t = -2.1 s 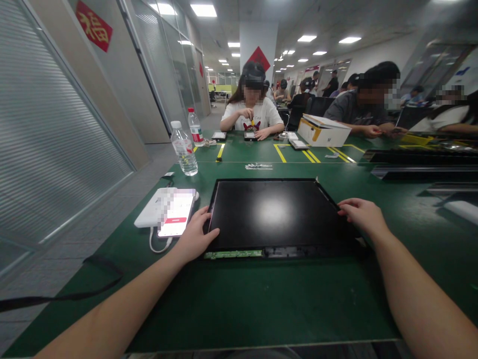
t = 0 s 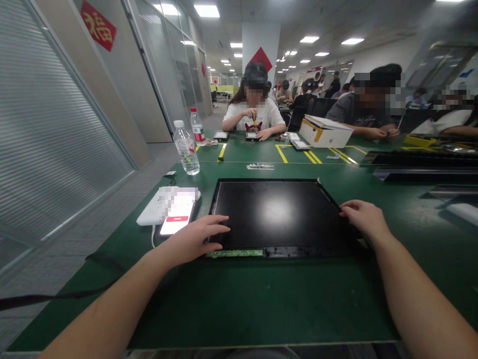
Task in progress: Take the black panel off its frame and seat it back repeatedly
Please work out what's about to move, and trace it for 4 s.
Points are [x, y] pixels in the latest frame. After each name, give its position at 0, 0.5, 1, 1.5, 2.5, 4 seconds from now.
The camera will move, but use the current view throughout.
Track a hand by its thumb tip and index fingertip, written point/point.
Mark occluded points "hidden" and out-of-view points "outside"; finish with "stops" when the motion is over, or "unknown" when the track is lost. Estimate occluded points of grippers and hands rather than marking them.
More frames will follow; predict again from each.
left hand: [217, 246]/[231, 233] [217, 245]/[233, 236] [220, 244]/[229, 228] [218, 229]/[218, 215] [213, 218]/[212, 200] [222, 221]/[222, 200]

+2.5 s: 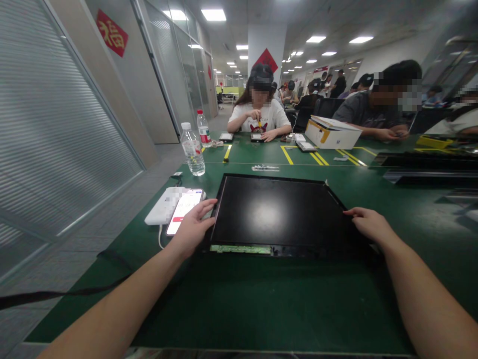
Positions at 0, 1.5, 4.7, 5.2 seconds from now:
flat black panel: [282, 209] [282, 209] hidden [379, 193]
left hand: [218, 219]/[218, 201] [228, 222]/[228, 202] [240, 259]/[243, 230] [240, 260]/[244, 232]

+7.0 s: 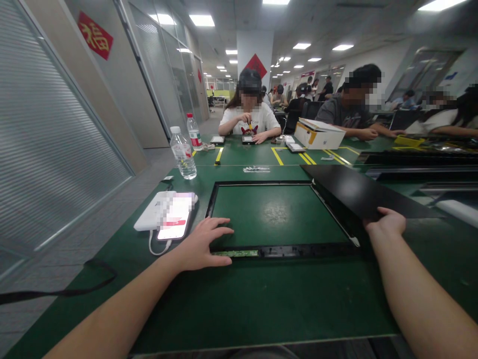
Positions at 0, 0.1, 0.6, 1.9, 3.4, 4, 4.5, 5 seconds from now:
flat black panel: [361, 191] [359, 189] [335, 182] [272, 197] [270, 207] [269, 206] [271, 208] [272, 209]
left hand: [229, 262]/[235, 235] [230, 262]/[235, 235] [228, 242]/[233, 224] [188, 204]/[193, 191] [209, 223]/[212, 207] [206, 220]/[209, 205] [213, 223]/[216, 207] [214, 224]/[218, 208]
right hand: [374, 208]/[385, 206] [377, 206]/[388, 204] [376, 199]/[382, 193] [345, 203]/[339, 193] [335, 202]/[337, 201] stops

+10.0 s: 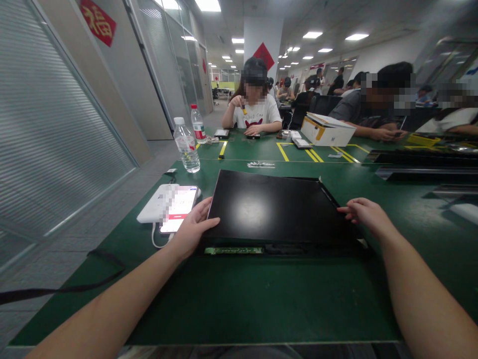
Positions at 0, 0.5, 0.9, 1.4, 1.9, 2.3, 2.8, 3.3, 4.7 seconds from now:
left hand: [223, 218]/[218, 197] [223, 218]/[219, 196] [223, 218]/[219, 196] [223, 220]/[217, 198] [220, 222]/[218, 202] [221, 226]/[220, 208] [221, 226]/[221, 210] [222, 229]/[223, 209] [216, 244]/[232, 227]

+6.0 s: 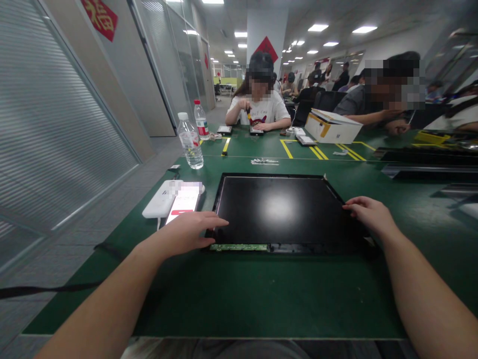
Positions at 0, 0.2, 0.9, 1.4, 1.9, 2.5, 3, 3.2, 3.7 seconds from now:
left hand: [209, 240]/[227, 227] [210, 240]/[227, 228] [208, 240]/[226, 232] [208, 240]/[226, 233] [209, 240]/[222, 237] [210, 240]/[220, 240] [209, 239]/[216, 243] [209, 237]/[215, 243] [215, 220]/[221, 214]

